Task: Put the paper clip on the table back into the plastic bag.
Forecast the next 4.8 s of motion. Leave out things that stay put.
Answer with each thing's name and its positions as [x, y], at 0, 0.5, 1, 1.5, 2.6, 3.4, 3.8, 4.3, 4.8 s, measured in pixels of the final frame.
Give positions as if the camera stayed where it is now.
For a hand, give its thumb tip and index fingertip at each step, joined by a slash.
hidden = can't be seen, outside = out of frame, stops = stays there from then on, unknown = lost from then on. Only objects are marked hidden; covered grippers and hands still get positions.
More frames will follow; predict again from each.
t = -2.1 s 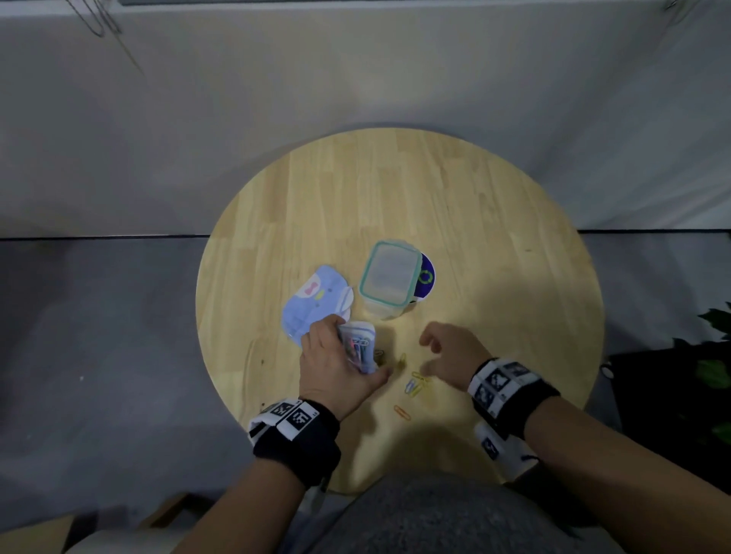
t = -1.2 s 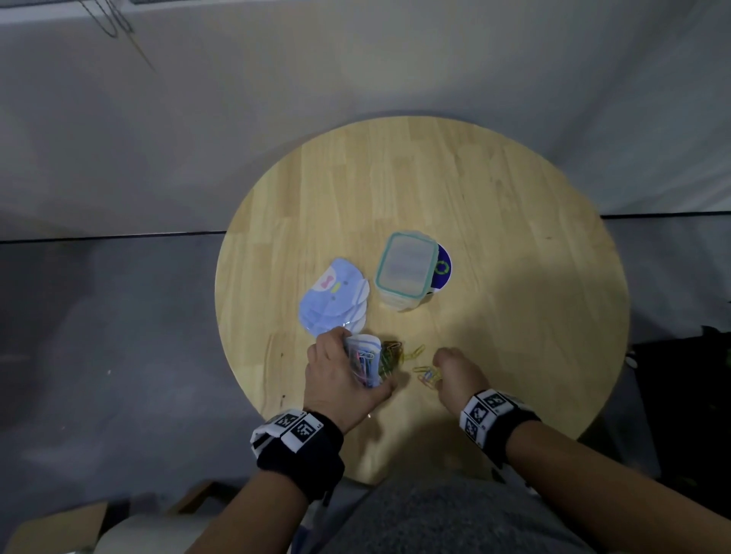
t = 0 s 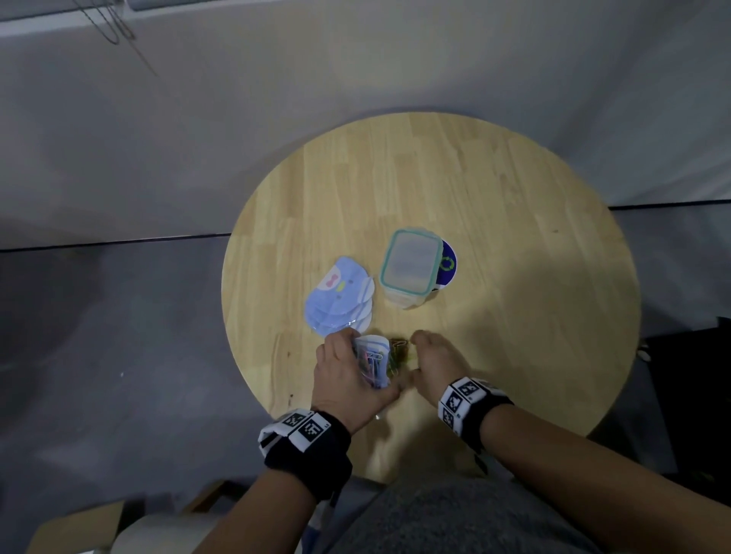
small plastic zip bag with blue print: [373, 360] [369, 360] [373, 364] [386, 361] [361, 365] [371, 359] [386, 344] [358, 360] [357, 360]
bunch of mostly yellow paper clips: [411, 356] [413, 361] [417, 360] [420, 335] [358, 369] [368, 361] [383, 347] [357, 360] [357, 360]
left hand: [399, 384]/[357, 340] [394, 384]/[352, 340] [398, 390]/[354, 343] [410, 387]/[370, 341] [391, 388]/[345, 346] [397, 384]/[357, 341] [418, 371]/[372, 323] [390, 384]/[342, 342] [387, 385]/[341, 342]
right hand: [418, 372]/[416, 341] [419, 371]/[426, 354] [437, 369]/[429, 361] [423, 343]/[422, 337] [421, 366]/[412, 342] [428, 358]/[426, 360] [396, 345]/[396, 338] [417, 360]/[393, 333] [416, 372]/[418, 350]

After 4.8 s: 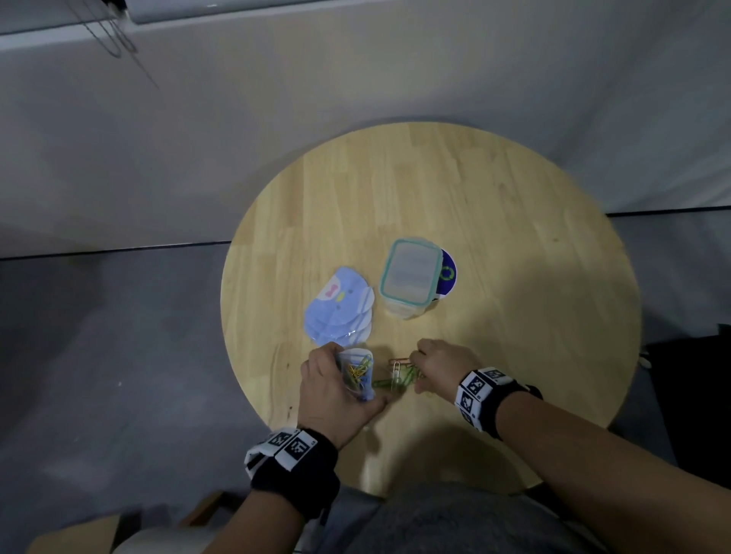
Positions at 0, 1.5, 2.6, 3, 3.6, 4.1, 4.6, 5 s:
small plastic zip bag with blue print: [356, 372] [392, 362] [403, 344] [390, 335] [362, 354] [334, 374] stops
bunch of mostly yellow paper clips: [356, 372] [391, 363] hidden hidden hidden hidden hidden hidden
bunch of mostly green paper clips: [402, 374] [444, 358] [406, 348] [390, 344] [363, 362] [331, 380] stops
red paper clip: hidden [437, 373] [437, 373] [437, 373] [437, 373] [401, 367] [385, 372] [399, 372]
left hand: [387, 398]/[341, 353] [423, 388]/[376, 340] [412, 366]/[388, 332] [413, 357]/[374, 319] [397, 372]/[345, 334] [367, 390]/[316, 357] stops
right hand: [416, 384]/[418, 361] [450, 364]/[449, 361] [403, 378]/[399, 379] [408, 365]/[404, 358] [461, 356]/[454, 345] [395, 372]/[410, 365] [393, 383]/[390, 362] [420, 382]/[395, 378]

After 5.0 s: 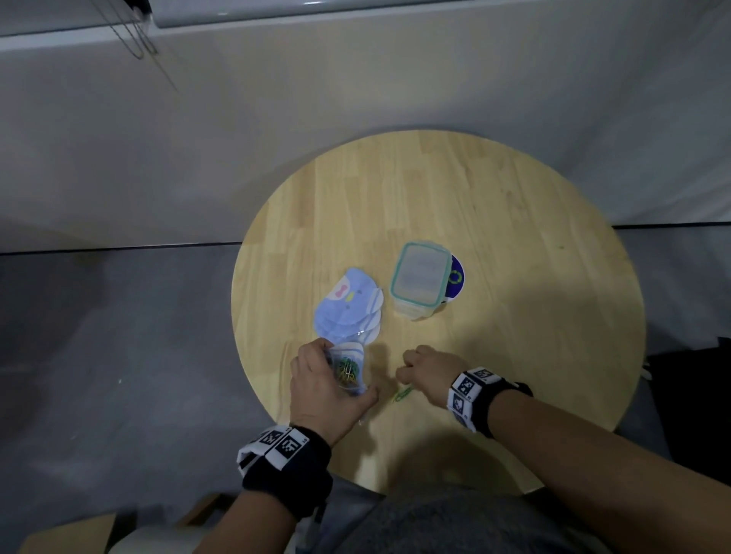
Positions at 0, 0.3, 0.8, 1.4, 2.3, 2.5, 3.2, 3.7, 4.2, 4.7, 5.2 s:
small plastic zip bag with blue print: [347, 368] [348, 372] [351, 372] [360, 373] [386, 348] [391, 350] [379, 353] [354, 367] [358, 369] [351, 378] [346, 379]
white paper clips: hidden [433, 372] [420, 382] [419, 389] [390, 335] [395, 330] [375, 357] [350, 372] [354, 373] [348, 384] [343, 384]
red paper clip: [407, 372] [418, 372] [413, 377] [421, 380] [437, 385] [437, 385] [437, 385] [428, 383] [442, 383] [408, 388] [407, 401]
green paper clip: [403, 393] [418, 398] [418, 398] [418, 398] [418, 398] [418, 398] [418, 398] [418, 398] [418, 398] hidden hidden
left hand: [375, 389]/[332, 349] [377, 391]/[332, 354] [382, 390]/[337, 354] [390, 393]/[344, 356] [419, 371]/[371, 332] [426, 364]/[373, 329] [413, 370]/[361, 331] [389, 385]/[337, 348] [390, 387]/[342, 348] [384, 396]/[334, 360] [380, 397]/[329, 361]
right hand: [428, 383]/[403, 378] [449, 371]/[423, 346] [424, 384]/[421, 369] [439, 384]/[427, 379] [389, 357]/[393, 337] [396, 330]/[398, 329] [432, 345]/[437, 343] [445, 385]/[440, 379] [451, 384]/[453, 386] [410, 395]/[417, 380] [433, 402]/[420, 389]

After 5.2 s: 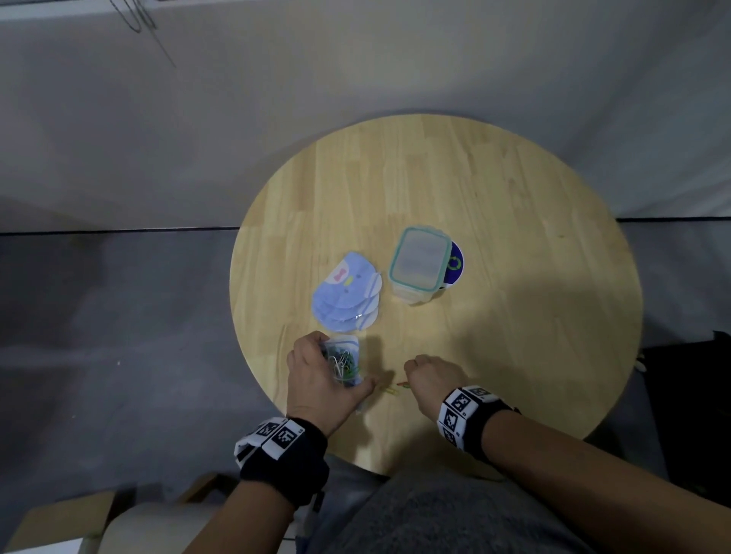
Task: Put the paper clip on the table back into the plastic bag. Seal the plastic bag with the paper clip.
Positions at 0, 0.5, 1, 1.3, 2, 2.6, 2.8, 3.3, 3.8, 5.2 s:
small plastic zip bag with blue print: [343, 361] [340, 366] [334, 368] [338, 368] [350, 356] [373, 339] [380, 331] [390, 329] [365, 338] [416, 303]
red paper clip: [403, 384] [403, 381] [402, 377] [402, 375] [401, 381] [386, 321] [387, 319] [389, 315] [365, 321] [421, 276]
left hand: [376, 378]/[326, 343] [375, 382]/[323, 349] [369, 385]/[319, 350] [370, 388]/[322, 351] [381, 375]/[334, 340] [404, 361]/[356, 321] [410, 343]/[369, 312] [424, 351]/[372, 310] [396, 361]/[348, 323] [436, 334]/[396, 283]
right hand: [428, 386]/[416, 373] [394, 386]/[382, 377] [406, 378]/[399, 370] [427, 376]/[414, 370] [416, 370]/[407, 359] [404, 310]/[398, 315] [396, 313]/[396, 317] [425, 286]/[411, 284] [441, 377]/[430, 368] [424, 296]/[414, 265]

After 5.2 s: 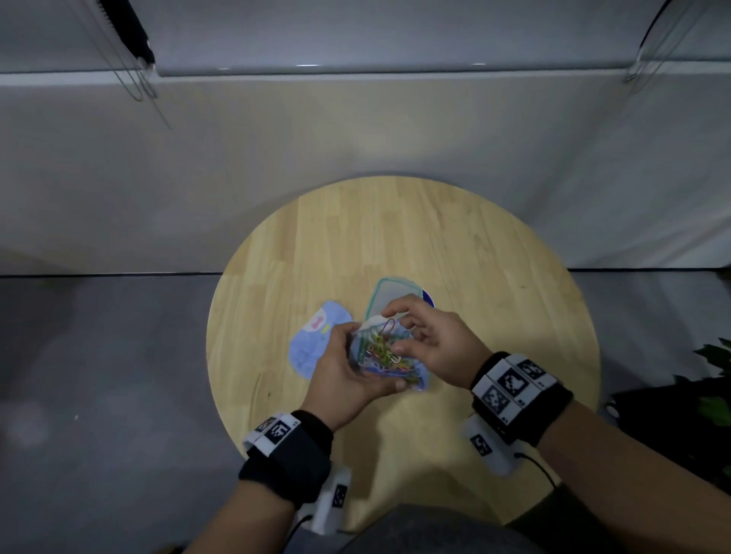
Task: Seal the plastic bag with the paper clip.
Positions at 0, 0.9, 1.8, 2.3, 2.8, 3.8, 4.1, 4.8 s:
small plastic zip bag with blue print: [386, 352] [395, 357] [396, 355] [399, 358] [397, 360] [401, 343] [399, 338] [404, 350]
left hand: [405, 382]/[369, 333] [401, 365]/[400, 362] [409, 357]/[402, 358] [408, 350]/[411, 342] [399, 347]/[409, 338] [409, 330]/[413, 325] [401, 326]/[408, 320] [409, 334]/[416, 328]
right hand: [393, 345]/[383, 316] [389, 342]/[375, 323] [407, 342]/[403, 348] [406, 342]/[393, 340] [406, 344]/[392, 317] [438, 315]/[431, 309] [428, 329]/[418, 308] [412, 344]/[396, 317]

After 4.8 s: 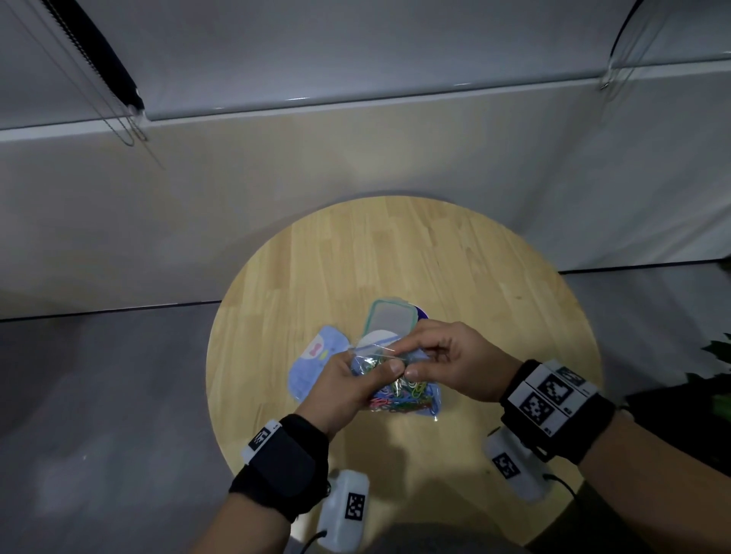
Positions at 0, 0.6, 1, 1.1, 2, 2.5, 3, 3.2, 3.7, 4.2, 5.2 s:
left hand: [399, 362]/[407, 355] [404, 377]/[412, 368] [404, 364]/[406, 355] [402, 365]/[405, 357] [401, 363]/[411, 358] [404, 370]/[409, 366] [403, 360]/[406, 359] [398, 357]/[404, 351] [394, 348]/[399, 341] [395, 353]/[395, 353] [392, 360]/[388, 367]
right hand: [403, 373]/[384, 348] [403, 385]/[389, 373] [409, 368]/[405, 351] [413, 373]/[419, 360] [406, 370]/[411, 362] [400, 391]/[384, 380] [405, 364]/[414, 365] [402, 358]/[415, 359] [421, 339]/[429, 347] [413, 349]/[420, 355] [413, 355]/[420, 362]

